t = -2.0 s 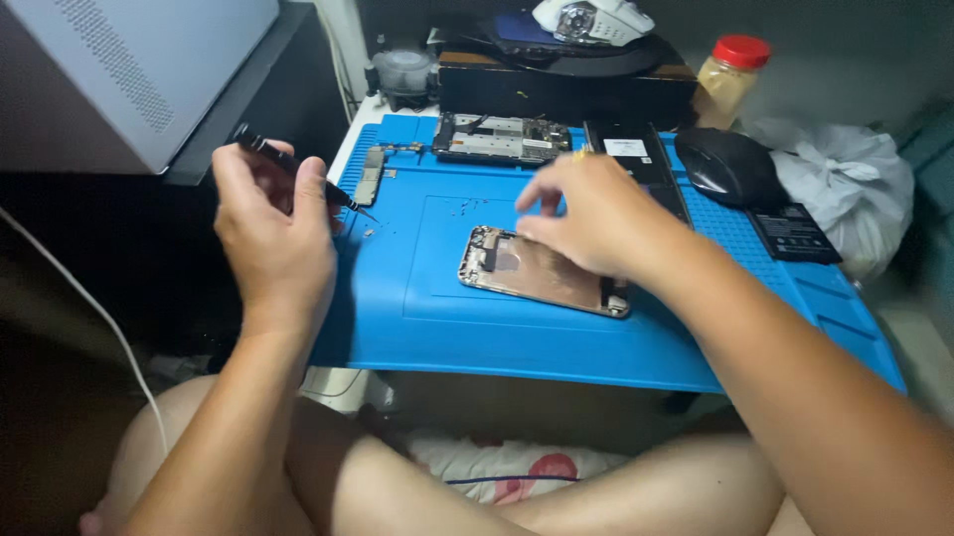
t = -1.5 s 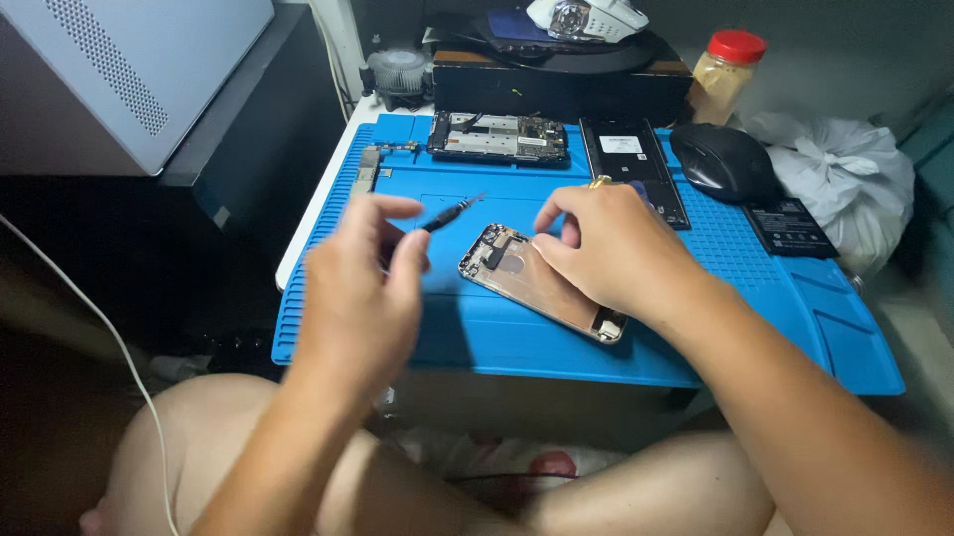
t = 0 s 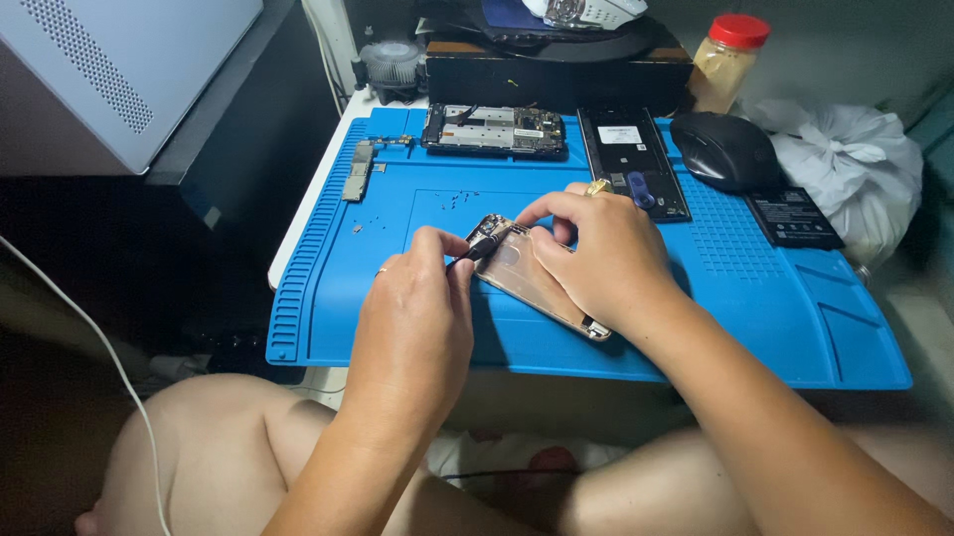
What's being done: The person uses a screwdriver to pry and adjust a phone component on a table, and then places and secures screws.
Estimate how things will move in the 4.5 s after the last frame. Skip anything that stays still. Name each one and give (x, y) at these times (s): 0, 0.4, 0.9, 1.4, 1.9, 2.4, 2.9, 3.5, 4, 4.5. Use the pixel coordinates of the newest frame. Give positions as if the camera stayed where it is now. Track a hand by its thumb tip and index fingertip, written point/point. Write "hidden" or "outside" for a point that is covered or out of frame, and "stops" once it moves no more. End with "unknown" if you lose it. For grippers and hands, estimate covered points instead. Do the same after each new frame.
black precision screwdriver: (464, 259) (467, 256) (471, 254) (479, 246) (493, 240) (495, 242) (496, 243) (492, 244) hidden hidden
left hand: (466, 264)/(460, 260) (465, 263)/(457, 260) (473, 263)/(457, 264) (480, 251)/(468, 246) (485, 240)/(468, 249) (484, 229)/(472, 246) (485, 231)/(473, 242) (484, 244)/(469, 247) (358, 217)/(375, 207) (351, 212)/(373, 199)

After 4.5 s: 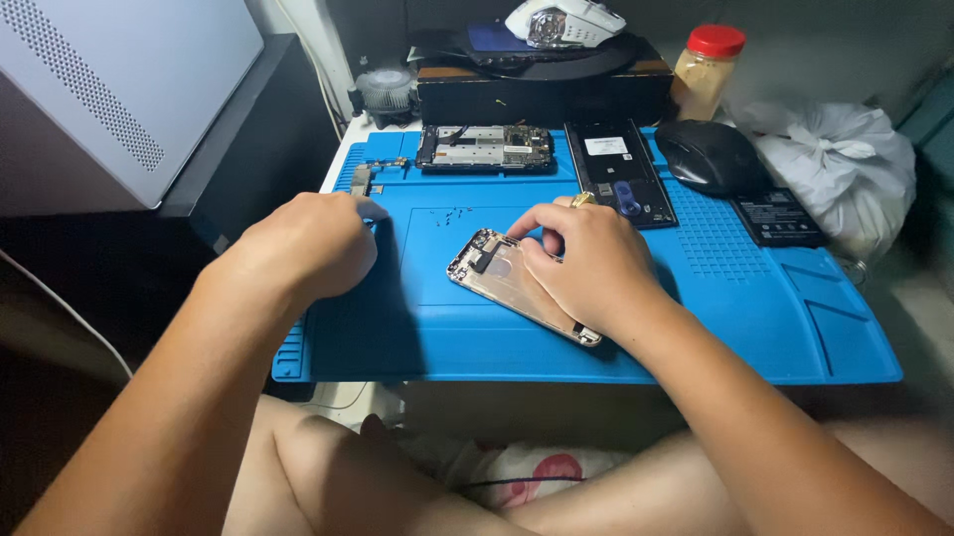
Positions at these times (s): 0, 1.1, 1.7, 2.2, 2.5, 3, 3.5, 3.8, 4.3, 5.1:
black precision screwdriver: hidden (486, 262) (485, 264) (481, 265) (481, 263) (483, 265) (401, 275) (375, 294) (385, 284) (355, 161)
black and silver antenna flex piece: (481, 261) (481, 261) (481, 261) (481, 261) (481, 261) (481, 261) (481, 261) (457, 247) (413, 222) (370, 129)
left hand: (346, 233)/(368, 219) (475, 272)/(473, 269) (477, 274)/(473, 268) (467, 273)/(464, 268) (470, 272)/(469, 267) (468, 267)/(468, 264) (417, 271)/(416, 260) (390, 278)/(390, 265) (426, 277)/(415, 270) (392, 174)/(379, 184)
right hand: (529, 246)/(516, 246) (533, 246)/(524, 243) (533, 240)/(524, 240) (529, 247)/(522, 242) (533, 250)/(523, 244) (536, 242)/(523, 240) (498, 263)/(500, 243) (467, 275)/(472, 268) (489, 218)/(495, 230) (537, 219)/(527, 199)

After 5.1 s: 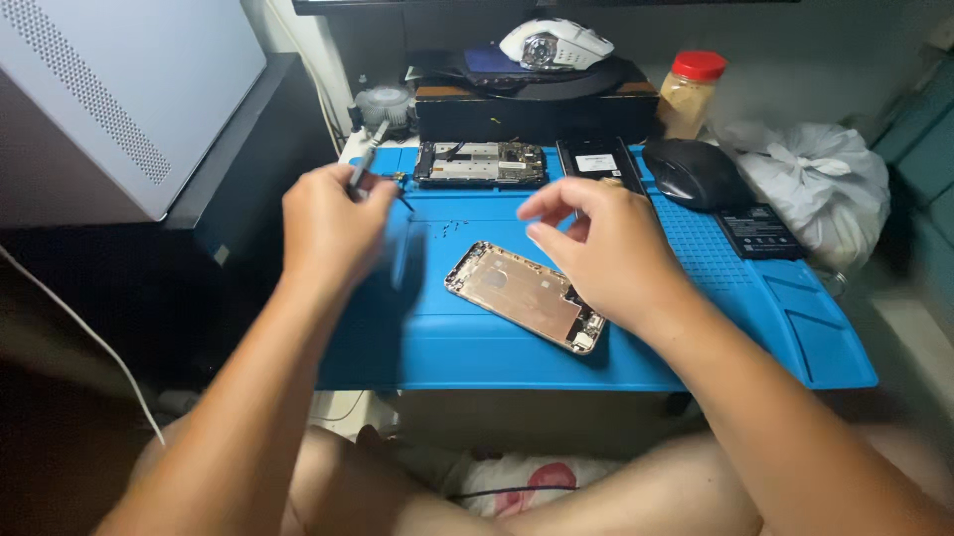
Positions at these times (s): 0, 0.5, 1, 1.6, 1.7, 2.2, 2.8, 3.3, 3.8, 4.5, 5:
black precision screwdriver: (358, 176) (337, 156) (370, 265) (384, 258) (386, 244) (470, 255) (431, 261) (433, 260) (455, 249) (460, 239) (469, 237)
rose-gold phone housing: (526, 296) (531, 290) (531, 277) (515, 272) stops
black and silver antenna flex piece: (373, 146) (374, 183) stops
left hand: (393, 189)/(380, 198) (351, 167)/(327, 171) (385, 262)/(390, 259) (405, 243)/(411, 262) (407, 229)/(405, 252) (486, 236)/(462, 250) (436, 222)/(409, 247) (438, 219)/(408, 243) (455, 221)/(478, 195) (472, 239)/(460, 189) (465, 255)/(470, 176)
right hand: (533, 232)/(523, 214) (542, 327)/(573, 267) (531, 325)/(575, 272) (547, 286)/(546, 288) (542, 286)/(543, 283) (555, 289)/(547, 284) (554, 284)/(534, 291) stops

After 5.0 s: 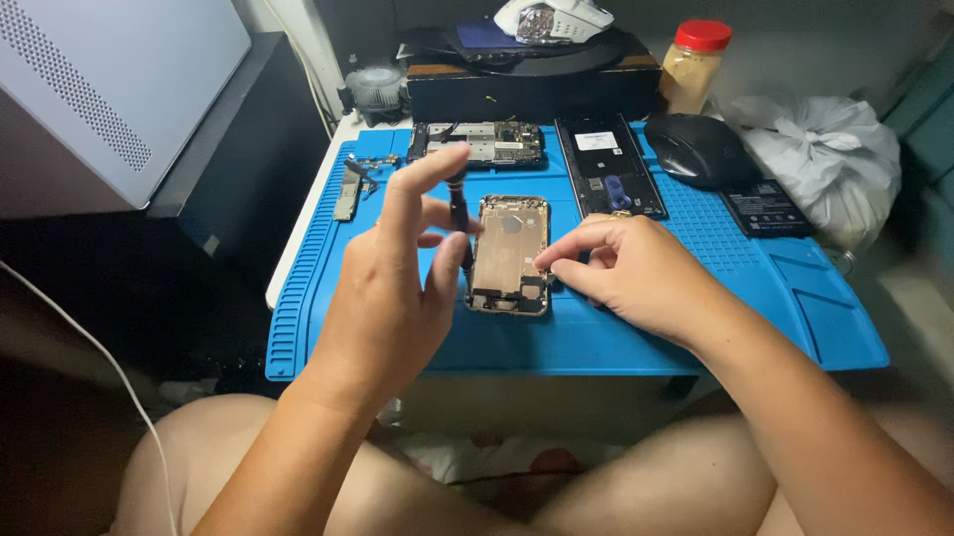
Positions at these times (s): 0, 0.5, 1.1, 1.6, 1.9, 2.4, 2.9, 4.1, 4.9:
black precision screwdriver: (461, 220) (455, 219) (454, 225) (412, 203) (335, 141) (347, 140) (374, 199) (496, 231) (500, 229)
left hand: (457, 239)/(459, 155) (456, 249)/(451, 154) (457, 262)/(447, 161) (439, 236)/(358, 124) (369, 163)/(342, 139) (371, 158)/(342, 129) (412, 215)/(352, 163) (507, 269)/(499, 169) (499, 268)/(506, 161)
right hand: (549, 267)/(533, 274) (547, 269)/(533, 272) (547, 265)/(533, 273) (550, 264)/(534, 273) (554, 266)/(541, 259) (553, 268)/(541, 260) (541, 294)/(529, 272) stops

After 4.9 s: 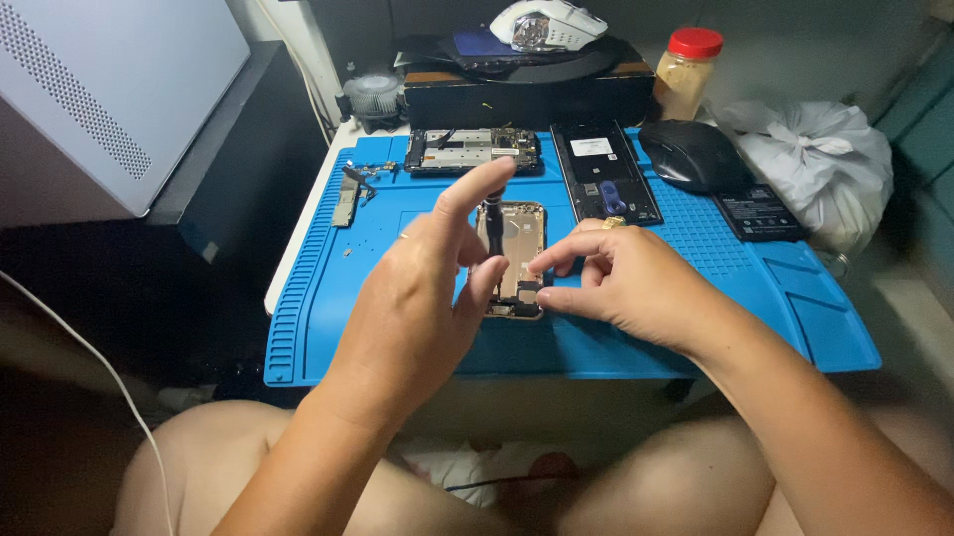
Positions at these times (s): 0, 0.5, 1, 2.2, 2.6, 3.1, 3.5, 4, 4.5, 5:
black precision screwdriver: (495, 235) (487, 233) (417, 203) (267, 178) (326, 168) (227, 163) (232, 193) (412, 226) (458, 226) (456, 229)
small black rectangular phone part: (483, 297) (483, 297) (483, 297) (463, 257) (433, 210) (375, 206) stops
left hand: (494, 273)/(500, 169) (493, 275)/(482, 164) (447, 232)/(381, 139) (293, 179)/(267, 170) (345, 176)/(329, 163) (242, 159)/(225, 151) (257, 189)/(233, 186) (435, 241)/(369, 173) (481, 238)/(426, 176) (479, 242)/(421, 183)
right hand: (538, 305)/(526, 276) (536, 303)/(526, 278) (538, 292)/(524, 278) (495, 254)/(480, 267) (457, 207)/(453, 215) (391, 197)/(391, 211) (390, 185)/(390, 188) (530, 281)/(524, 272) (522, 324)/(530, 281) (518, 327)/(521, 280)

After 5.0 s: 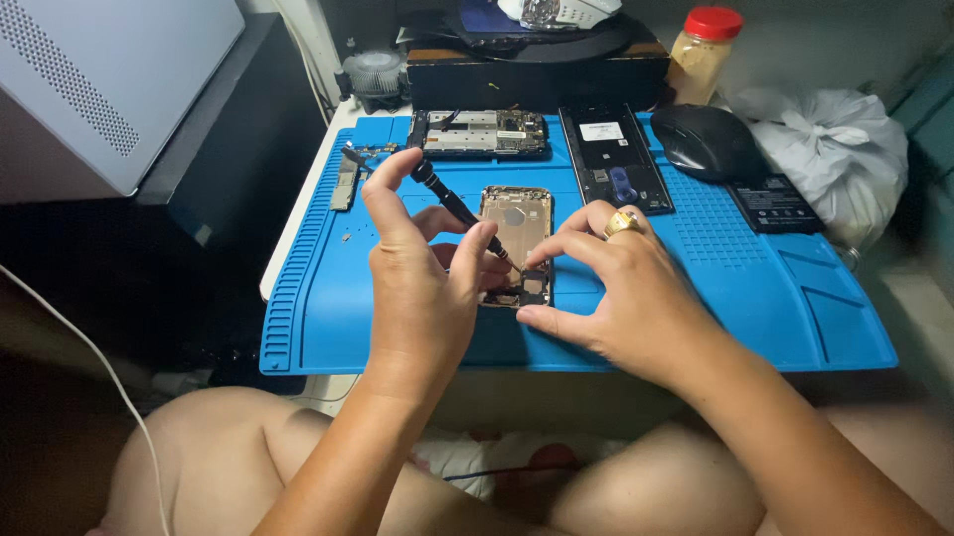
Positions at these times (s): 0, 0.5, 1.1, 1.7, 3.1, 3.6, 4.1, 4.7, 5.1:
black precision screwdriver: (464, 213) (488, 207) (525, 208) (527, 201) (478, 188) (314, 147) (291, 131) (495, 210) (504, 210)
left hand: (487, 227)/(427, 163) (504, 232)/(470, 149) (535, 241)/(527, 149) (537, 220)/(536, 141) (494, 226)/(439, 111) (343, 162)/(317, 147) (330, 148)/(298, 130) (517, 226)/(462, 139) (520, 236)/(477, 142)
right hand: (526, 317)/(530, 269) (521, 314)/(528, 274) (527, 318)/(539, 276) (528, 317)/(541, 275) (528, 316)/(542, 276) (528, 315)/(540, 275) (535, 315)/(547, 267) (538, 315)/(558, 269) (536, 315)/(560, 266)

